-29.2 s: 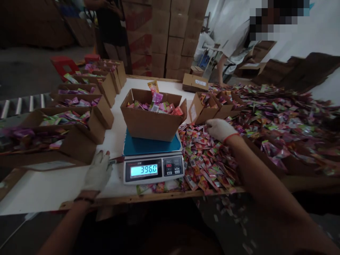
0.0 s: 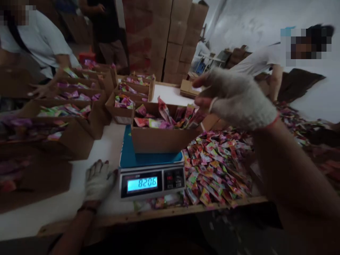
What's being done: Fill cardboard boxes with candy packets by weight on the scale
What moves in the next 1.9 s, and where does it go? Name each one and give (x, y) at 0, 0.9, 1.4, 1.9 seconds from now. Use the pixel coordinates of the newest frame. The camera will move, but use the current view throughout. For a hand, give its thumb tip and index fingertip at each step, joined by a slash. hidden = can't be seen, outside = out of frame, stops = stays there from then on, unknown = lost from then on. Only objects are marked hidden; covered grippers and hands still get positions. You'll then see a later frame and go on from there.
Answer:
right hand: (191, 107)/(187, 91) (216, 102)/(215, 101) (207, 100)/(205, 98) (178, 116)/(178, 117)

